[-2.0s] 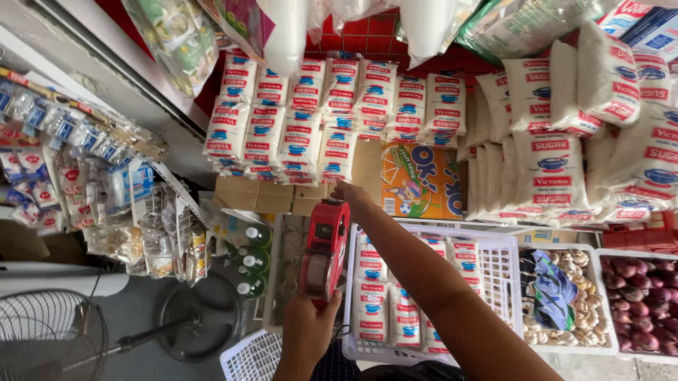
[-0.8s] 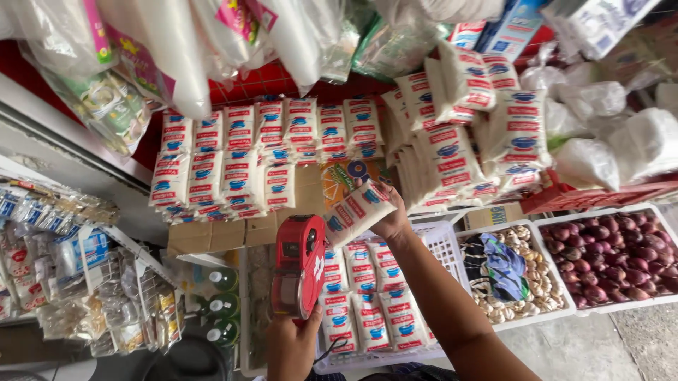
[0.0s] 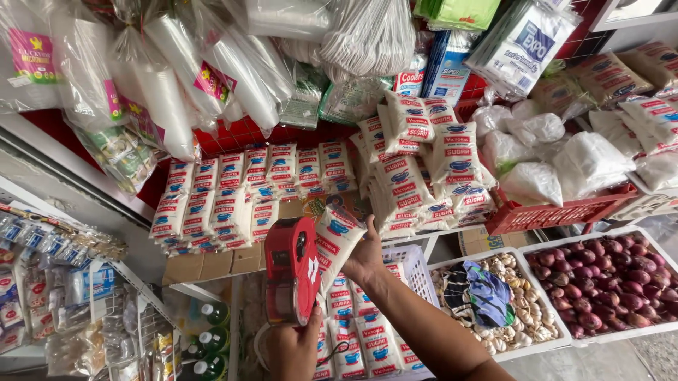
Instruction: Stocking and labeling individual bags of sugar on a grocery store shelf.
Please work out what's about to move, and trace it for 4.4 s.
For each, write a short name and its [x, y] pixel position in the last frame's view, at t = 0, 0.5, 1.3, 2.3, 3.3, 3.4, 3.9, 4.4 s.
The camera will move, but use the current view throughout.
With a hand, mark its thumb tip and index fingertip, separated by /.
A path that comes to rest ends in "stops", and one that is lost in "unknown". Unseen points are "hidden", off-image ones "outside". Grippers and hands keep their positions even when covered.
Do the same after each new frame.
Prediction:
red price label gun: [291, 271] [294, 269] [333, 254] [329, 285] [279, 317] [274, 318] [262, 329] [264, 317]
small Victoria sugar bag: [334, 246] [336, 250] [353, 215] [371, 224] [335, 293] [323, 294] [314, 298] [312, 294]
left hand: [317, 311]/[314, 313] [320, 308]/[318, 314] [352, 297]/[345, 298] [346, 335]/[337, 324] [304, 356]/[294, 349] [300, 357]/[289, 350] [285, 365]/[283, 366] [283, 355]/[280, 360]
right hand: [375, 213]/[330, 212] [376, 218]/[322, 226] [373, 197]/[344, 204] [376, 203]/[366, 205] [340, 281]/[332, 286] [327, 281]/[320, 287] [320, 285]/[315, 289] [316, 287]/[331, 271]

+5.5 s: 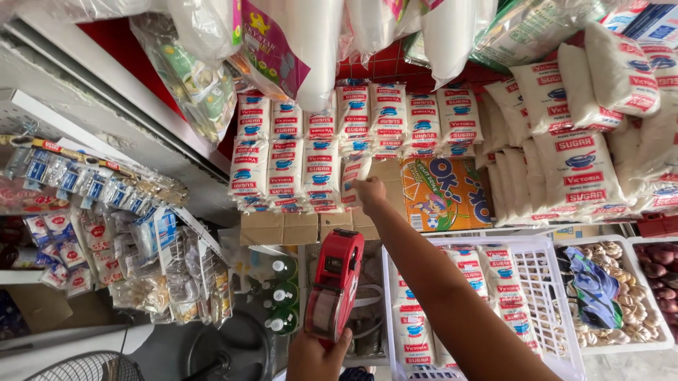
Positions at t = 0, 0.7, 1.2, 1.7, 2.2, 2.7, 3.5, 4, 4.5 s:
red price label gun: [334, 286] [366, 261] [397, 245] [411, 230] [404, 269] [379, 294] [354, 296] [368, 302] [383, 301]
small Victoria sugar bag: [355, 178] [410, 199] [466, 218] [488, 226] [491, 225] [496, 231] [509, 247] [512, 260] [533, 257]
left hand: [347, 331]/[335, 312] [383, 313]/[375, 312] [417, 301]/[403, 307] [431, 289]/[416, 287] [417, 322]/[404, 306] [406, 342]/[391, 314] [383, 335]/[366, 307] [390, 340]/[375, 312] [392, 351]/[388, 318]
right hand: [351, 181]/[361, 181] [427, 181]/[391, 178] [463, 185]/[420, 174] [473, 186]/[437, 169] [482, 189]/[444, 175] [470, 199]/[445, 176] [465, 217]/[444, 192] [457, 237]/[437, 213] [475, 230]/[455, 204]

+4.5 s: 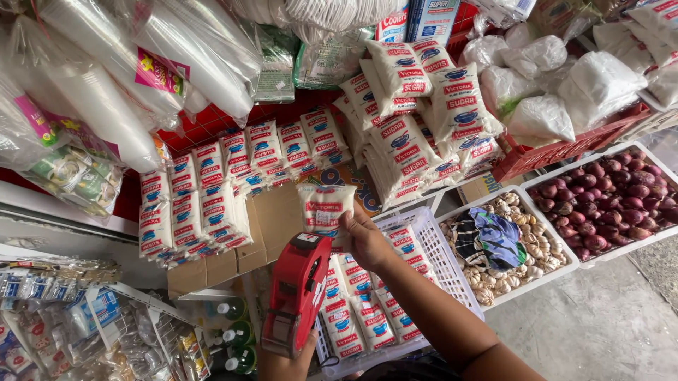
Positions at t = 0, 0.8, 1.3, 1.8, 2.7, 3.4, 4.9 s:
red price label gun: [297, 294] [271, 313] [257, 323] [254, 326] [230, 330] [250, 303] [320, 271]
small Victoria sugar bag: [325, 214] [334, 265] [344, 330] [333, 329] stops
small Victoria sugar bag: [217, 208] [217, 208] [217, 208] [217, 208] [223, 207] [255, 219] [346, 224]
left hand: [312, 334]/[304, 307] [292, 349]/[282, 336] [279, 354]/[271, 344] [273, 359]/[267, 353] [247, 361]/[238, 349] [275, 333]/[265, 320] [339, 319]/[328, 307]
right hand: [347, 212]/[332, 196] [340, 257]/[337, 263] [346, 316]/[353, 323] [311, 276]/[324, 273] [245, 215]/[255, 209] [289, 230]/[286, 204] [386, 210]/[346, 197]

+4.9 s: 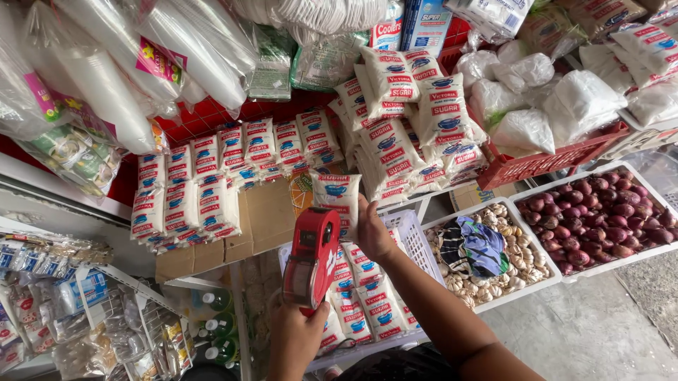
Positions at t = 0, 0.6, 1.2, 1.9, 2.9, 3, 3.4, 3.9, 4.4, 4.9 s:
red price label gun: [311, 258] [247, 296] [240, 311] [243, 312] [232, 308] [229, 307] [230, 306] [246, 298] [262, 287] [260, 293]
small Victoria sugar bag: [337, 204] [338, 243] [335, 260] [335, 259] [329, 262] stops
small Victoria sugar bag: [214, 203] [214, 203] [214, 203] [214, 203] [214, 203] [214, 203] [214, 203] [268, 212] [304, 226] [324, 210]
left hand: [326, 305]/[317, 293] [274, 332]/[260, 324] [267, 347]/[258, 343] [267, 348]/[257, 345] [252, 343]/[243, 332] [250, 342]/[241, 331] [247, 343]/[241, 334] [261, 335]/[256, 325] [277, 326]/[273, 319] [275, 330]/[269, 321]
right hand: [377, 202]/[341, 191] [346, 239]/[340, 237] [345, 263]/[344, 259] [351, 262]/[357, 249] [250, 236]/[261, 228] [245, 236]/[260, 227] [251, 226]/[259, 224] [310, 203]/[312, 204] [332, 210]/[319, 217] [344, 206]/[342, 202]

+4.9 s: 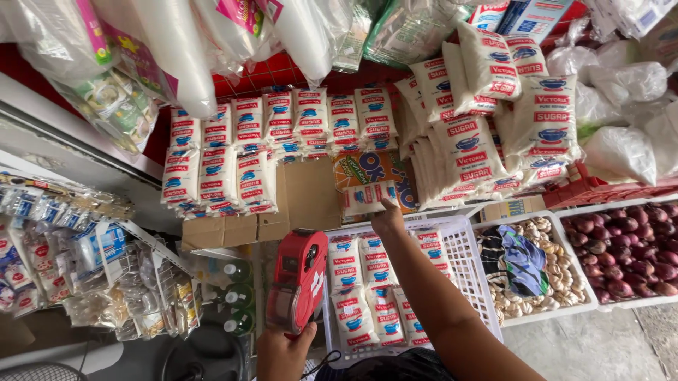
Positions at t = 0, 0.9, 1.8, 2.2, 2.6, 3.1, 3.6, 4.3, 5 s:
red price label gun: [297, 282] [333, 266] [354, 272] [355, 298] [307, 304] [304, 322] [309, 320] [289, 307] [263, 281]
small Victoria sugar bag: [370, 198] [360, 223] [383, 241] [395, 234] [396, 272] [379, 320] [382, 319] [393, 322] [393, 322]
left hand: [312, 325]/[304, 313] [348, 311]/[341, 304] [372, 319]/[361, 319] [370, 348]/[360, 339] [340, 350]/[324, 343] [338, 363]/[328, 365] [341, 360]/[334, 366] [317, 344]/[308, 342] [283, 316]/[278, 321]
right hand: [384, 192]/[380, 187] [379, 199]/[355, 207] [394, 210]/[373, 213] [409, 203]/[387, 204] [384, 253]/[381, 247] [370, 298]/[372, 298] [388, 346]/[363, 297] [323, 267]/[329, 267] [286, 205]/[290, 215]

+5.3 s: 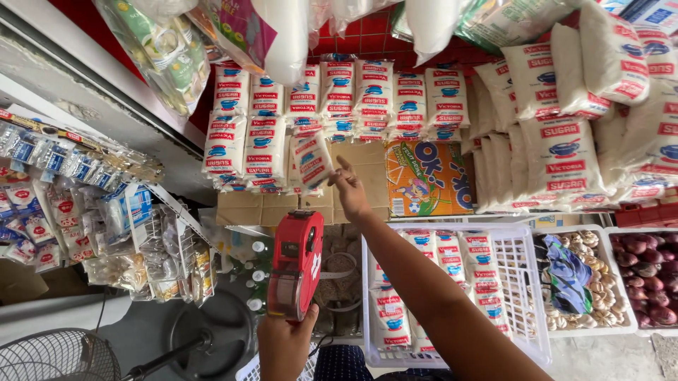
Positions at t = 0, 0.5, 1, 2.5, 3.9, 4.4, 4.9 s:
red price label gun: [296, 265] [329, 273] [363, 287] [429, 289] [362, 305] [365, 304] [373, 301]
small Victoria sugar bag: [311, 161] [440, 234] [448, 233] [511, 279] [426, 252] [426, 254] [429, 259]
left hand: [315, 307]/[306, 300] [348, 320]/[338, 309] [386, 338]/[375, 323] [444, 347]/[430, 339] [387, 356]/[373, 346] [391, 355]/[377, 346] [396, 352]/[384, 346]
right hand: [334, 173]/[330, 180] [446, 183]/[436, 192] [478, 200]/[433, 190] [516, 221]/[442, 217] [414, 246]/[419, 239] [414, 268]/[429, 229] [413, 244]/[425, 223]

